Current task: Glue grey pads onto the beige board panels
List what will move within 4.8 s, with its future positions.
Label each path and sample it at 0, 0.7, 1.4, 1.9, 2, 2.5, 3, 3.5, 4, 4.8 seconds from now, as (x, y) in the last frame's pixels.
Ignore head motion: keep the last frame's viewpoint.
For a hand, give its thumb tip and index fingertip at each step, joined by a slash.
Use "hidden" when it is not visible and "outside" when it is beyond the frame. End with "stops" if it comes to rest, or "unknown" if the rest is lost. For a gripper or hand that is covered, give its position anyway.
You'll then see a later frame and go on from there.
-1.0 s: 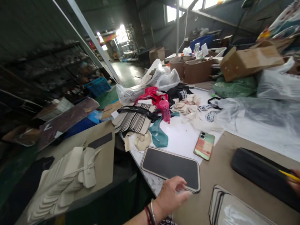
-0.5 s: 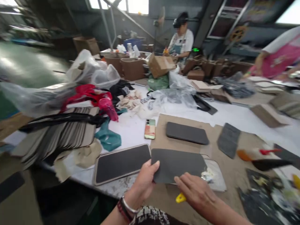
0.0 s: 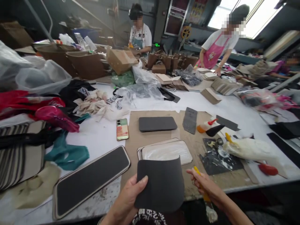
dark grey pad: (160, 184) (173, 170) (169, 156) (168, 154) (169, 154) (166, 156) (168, 155) (165, 157) stops
yellow-handled glue brush: (204, 193) (208, 176) (189, 149) (188, 149) (189, 150) (187, 149) (190, 151) (187, 153) (189, 151) (187, 147)
left hand: (149, 176)/(154, 170) (151, 170)/(148, 164) (149, 156)/(147, 162) (148, 155)/(147, 160) (148, 155)/(147, 161) (149, 155)/(147, 161) (144, 161)/(144, 161) (146, 160)/(142, 165) (145, 159)/(140, 166) (141, 162)/(139, 166)
right hand: (190, 170)/(190, 176) (200, 157)/(199, 165) (187, 149)/(188, 152) (186, 149)/(187, 152) (186, 149)/(187, 152) (187, 149)/(187, 151) (189, 151)/(189, 153) (187, 153)/(186, 152) (187, 150)/(186, 151) (181, 149)/(184, 151)

